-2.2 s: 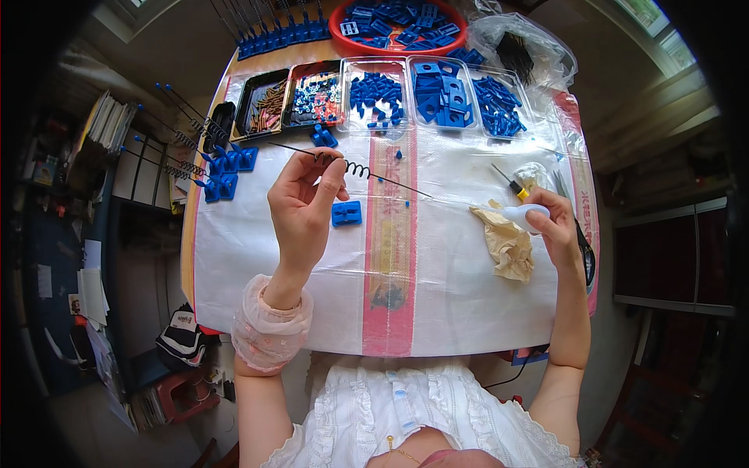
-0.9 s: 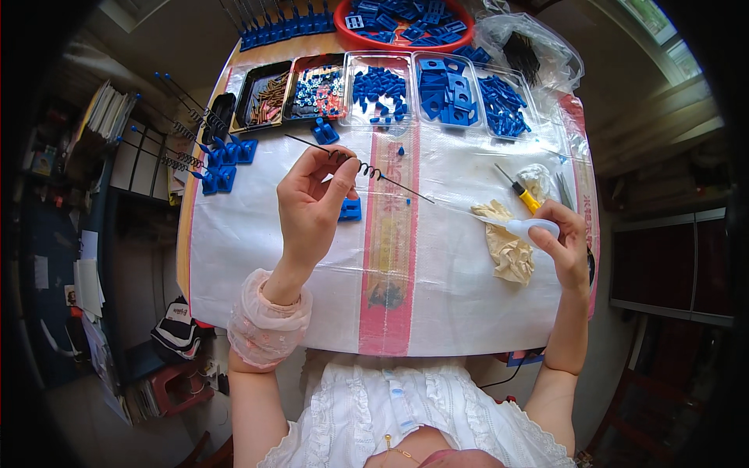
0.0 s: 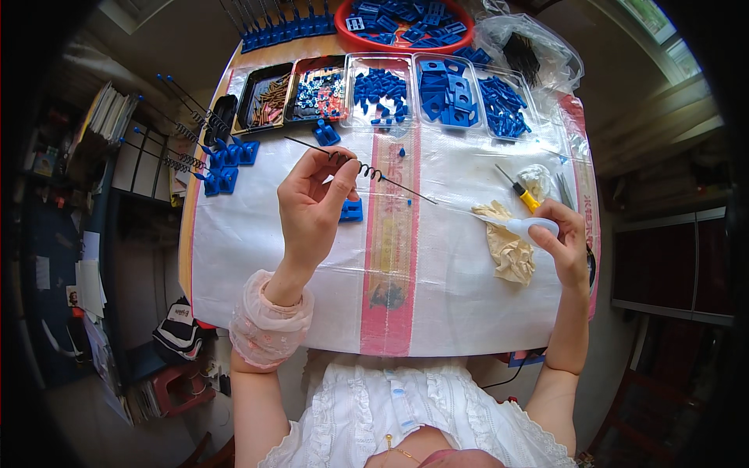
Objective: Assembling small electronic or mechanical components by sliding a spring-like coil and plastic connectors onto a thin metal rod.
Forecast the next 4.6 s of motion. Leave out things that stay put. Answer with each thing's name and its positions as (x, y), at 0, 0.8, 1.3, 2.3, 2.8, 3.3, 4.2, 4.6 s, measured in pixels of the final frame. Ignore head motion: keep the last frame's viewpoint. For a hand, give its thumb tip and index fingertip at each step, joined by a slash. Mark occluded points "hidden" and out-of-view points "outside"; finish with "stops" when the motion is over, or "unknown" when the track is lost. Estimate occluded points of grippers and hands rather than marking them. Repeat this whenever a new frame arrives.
black metal rod with spring coil: (360, 168) (409, 163) (420, 133) (415, 137) (405, 133) (407, 132) (464, 161) (489, 156)
white glue bottle: hidden (550, 178) (515, 170) (474, 171) stops
crumpled beige tissue: (509, 247) (509, 247) (509, 247) (509, 247) (422, 231) (414, 235) (465, 240) (465, 240)
left hand: (355, 166)/(353, 158) (412, 177)/(411, 161) (426, 147)/(416, 138) (426, 143)/(414, 133) (414, 132)/(402, 122) (415, 134)/(403, 125) (435, 164)/(431, 156) (399, 198)/(402, 198)

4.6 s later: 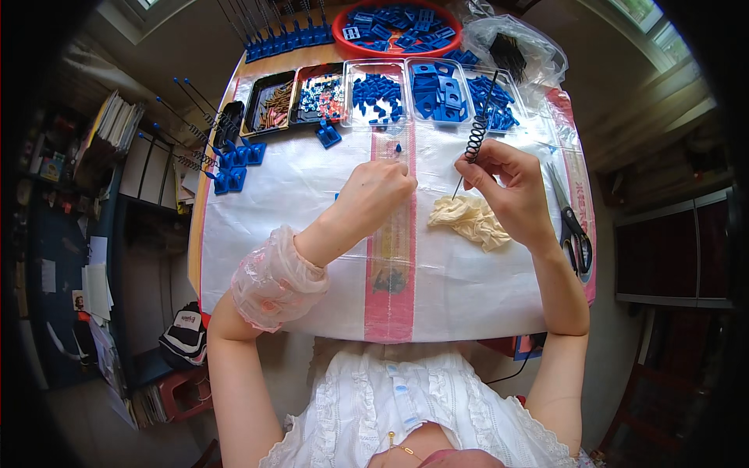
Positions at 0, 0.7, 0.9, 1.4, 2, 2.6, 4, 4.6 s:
black metal rod with spring coil: (474, 142) (497, 157) (491, 169) (472, 179) (469, 181) (468, 182) (460, 188) (458, 188)
tiny blue end cap: (411, 202) (417, 215) (416, 221) (417, 228) (417, 228) (419, 228) (416, 226) (415, 224)
left hand: (396, 190)/(399, 190) (415, 223)/(418, 215) (415, 230)/(418, 222) (417, 236)/(419, 223) (417, 237)/(419, 223) (418, 237)/(419, 225) (416, 234)/(417, 224) (416, 228)/(416, 224)
right hand: (459, 168)/(460, 168) (456, 188)/(455, 180) (449, 200)/(448, 191) (436, 205)/(436, 200) (437, 207)/(435, 201) (435, 207)/(435, 203) stops

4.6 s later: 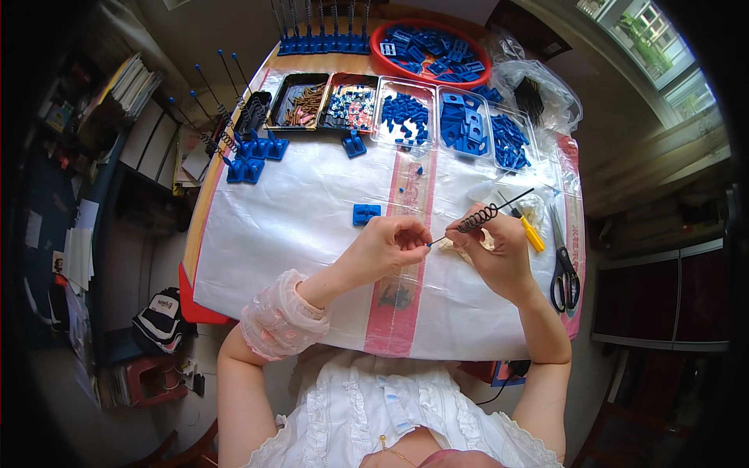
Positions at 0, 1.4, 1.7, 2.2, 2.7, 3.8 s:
black metal rod with spring coil: (477, 218) (435, 216) stops
crumpled beige tissue: (470, 246) (470, 246) (470, 246) (470, 246) (457, 240) (441, 272)
tiny blue end cap: (428, 245) (412, 239) (413, 238) hidden hidden hidden
left hand: (427, 249)/(427, 245) (398, 216)/(395, 212) (389, 197)/(393, 198) (427, 227)/(435, 204) stops
right hand: (449, 235)/(452, 229) (421, 229)/(424, 225) (422, 226)/(427, 225) (419, 231)/(422, 222) (462, 242)/(461, 234) (423, 244)/(421, 238)

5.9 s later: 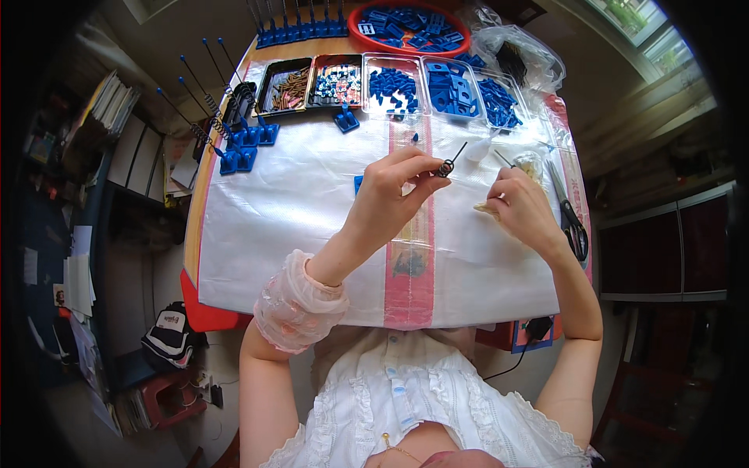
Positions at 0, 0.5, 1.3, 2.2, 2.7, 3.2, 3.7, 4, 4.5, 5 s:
black metal rod with spring coil: (445, 168) (434, 166) (440, 171) (438, 180) (439, 177) (441, 178) (440, 179) stops
crumpled beige tissue: (491, 209) (521, 219) stops
small blue cone-shaped connector: (414, 138) (414, 138) (414, 138) (415, 163) (405, 166) (403, 164) (397, 164) (401, 162) (406, 169) (407, 150)
left hand: (445, 182)/(445, 167) (431, 177)/(436, 165) (378, 135)/(383, 128) (410, 162)/(413, 159) (396, 166)/(407, 159) (391, 157)/(405, 160) (384, 156)/(400, 157) (390, 157)/(402, 157) (398, 169)/(406, 160) (400, 155)/(404, 141)
right hand: (495, 198)/(495, 200) (424, 192)/(425, 181) (427, 189)/(432, 186) (427, 193)/(433, 191) stops

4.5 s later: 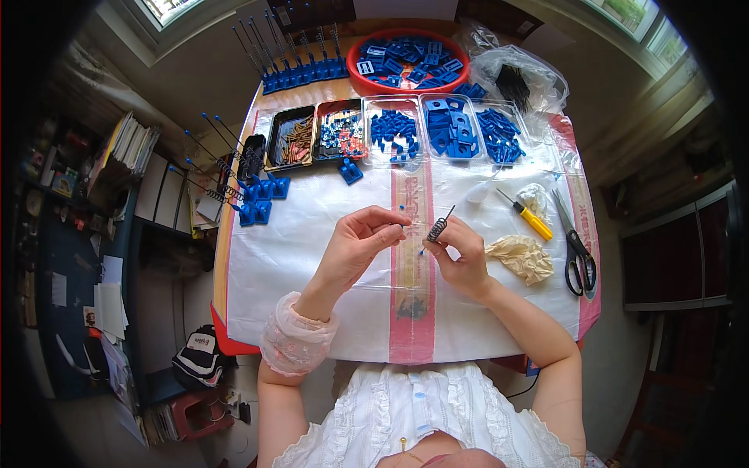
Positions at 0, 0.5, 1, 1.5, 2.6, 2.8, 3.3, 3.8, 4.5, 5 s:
small blue cone-shaped connector: (401, 227) (398, 213) (415, 197) (427, 177) (445, 191) (446, 195) (444, 196) (438, 195) stops
left hand: (394, 227)/(402, 216) (393, 218)/(397, 201) (404, 203)/(413, 183) (416, 177)/(423, 165) (440, 200)/(453, 168) (440, 205)/(455, 175) (438, 205)/(462, 185) (430, 203)/(456, 175) (433, 193)/(450, 138) (431, 198)/(444, 137)

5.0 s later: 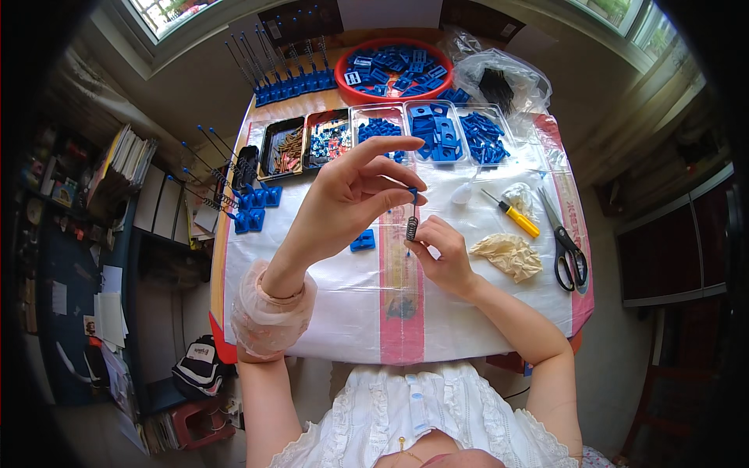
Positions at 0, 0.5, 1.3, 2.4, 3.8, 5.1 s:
black metal rod with spring coil: (412, 228) (411, 229) (428, 227) (433, 238) stops
small blue cone-shaped connector: (413, 191) (416, 209) (440, 211) (450, 229) (445, 237) (446, 233)
left hand: (408, 197)/(418, 140) (413, 218)/(431, 151) (401, 234)/(401, 218) (400, 235)/(406, 230) (401, 235)/(406, 236) (393, 231)/(402, 230)

